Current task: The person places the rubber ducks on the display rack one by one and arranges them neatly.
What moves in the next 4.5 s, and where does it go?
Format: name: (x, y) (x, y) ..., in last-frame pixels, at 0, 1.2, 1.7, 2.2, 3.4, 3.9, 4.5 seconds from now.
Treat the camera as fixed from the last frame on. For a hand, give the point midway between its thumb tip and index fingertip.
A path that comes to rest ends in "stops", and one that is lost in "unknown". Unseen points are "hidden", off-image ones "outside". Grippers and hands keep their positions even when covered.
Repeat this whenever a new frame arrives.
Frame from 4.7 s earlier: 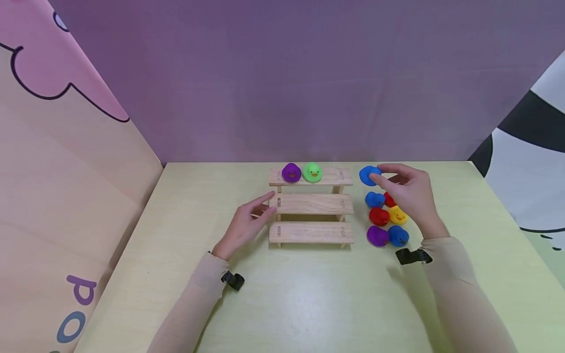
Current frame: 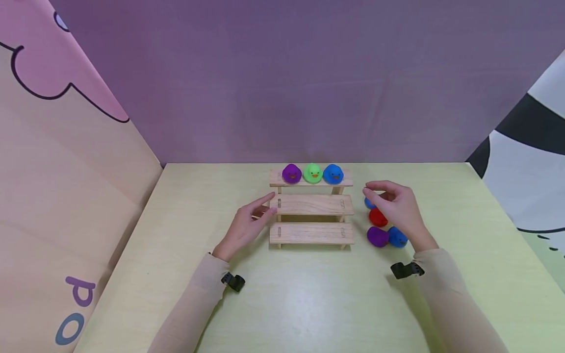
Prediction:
blue rubber duck: (397, 237) (397, 237) (397, 237) (397, 237) (396, 233) (393, 227) (381, 219)
right hand: (373, 188) (392, 208) (403, 217) (402, 227) (404, 227) (401, 222) (390, 214)

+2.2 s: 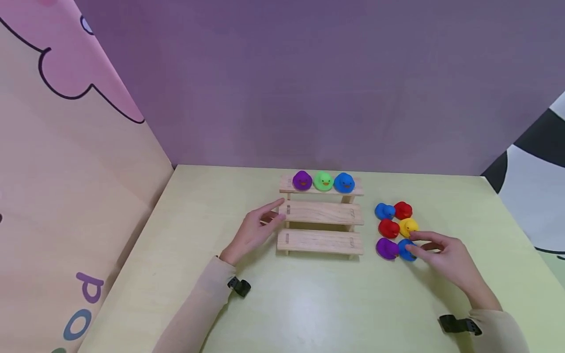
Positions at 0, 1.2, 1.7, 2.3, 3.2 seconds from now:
blue rubber duck: (407, 250) (406, 244) (404, 238) (392, 230) (369, 219)
right hand: (413, 238) (415, 239) (412, 234) (401, 225) (377, 215)

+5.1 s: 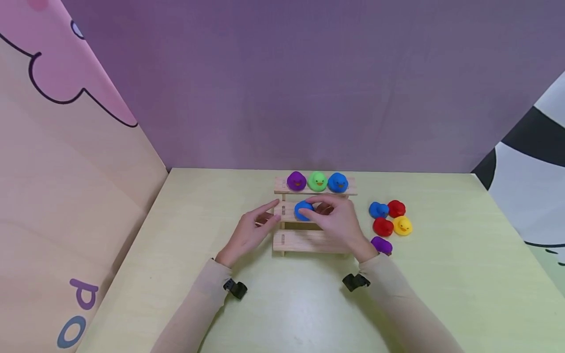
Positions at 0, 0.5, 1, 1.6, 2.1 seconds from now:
right hand: (313, 207) (307, 205) (305, 205) (309, 205) (327, 208)

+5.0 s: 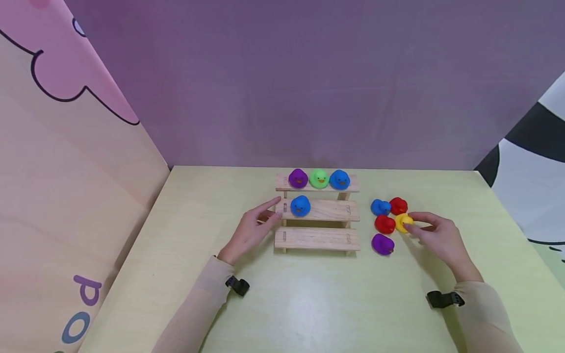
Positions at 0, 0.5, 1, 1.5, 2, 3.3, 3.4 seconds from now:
yellow rubber duck: (404, 223) (404, 223) (406, 219) (400, 216) (392, 213) (360, 209) (357, 210)
right hand: (412, 217) (413, 218) (414, 215) (411, 212) (404, 209) (372, 210) (368, 210)

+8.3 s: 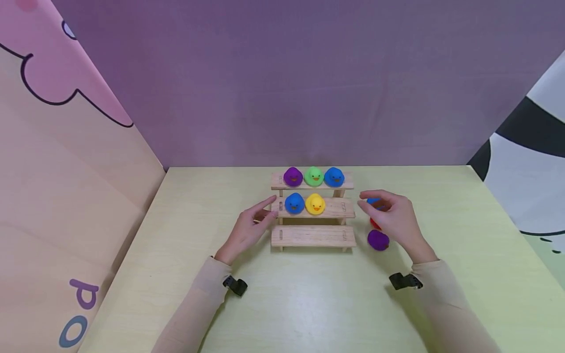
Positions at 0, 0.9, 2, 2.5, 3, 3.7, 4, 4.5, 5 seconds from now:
red rubber duck: (393, 199) (393, 199) (393, 202) (395, 203) (395, 201) (393, 199) (390, 200) (382, 202) (370, 204)
right hand: (366, 199) (403, 191) (402, 196) (403, 196) (404, 195) (405, 193) (402, 194) (394, 197) (382, 200)

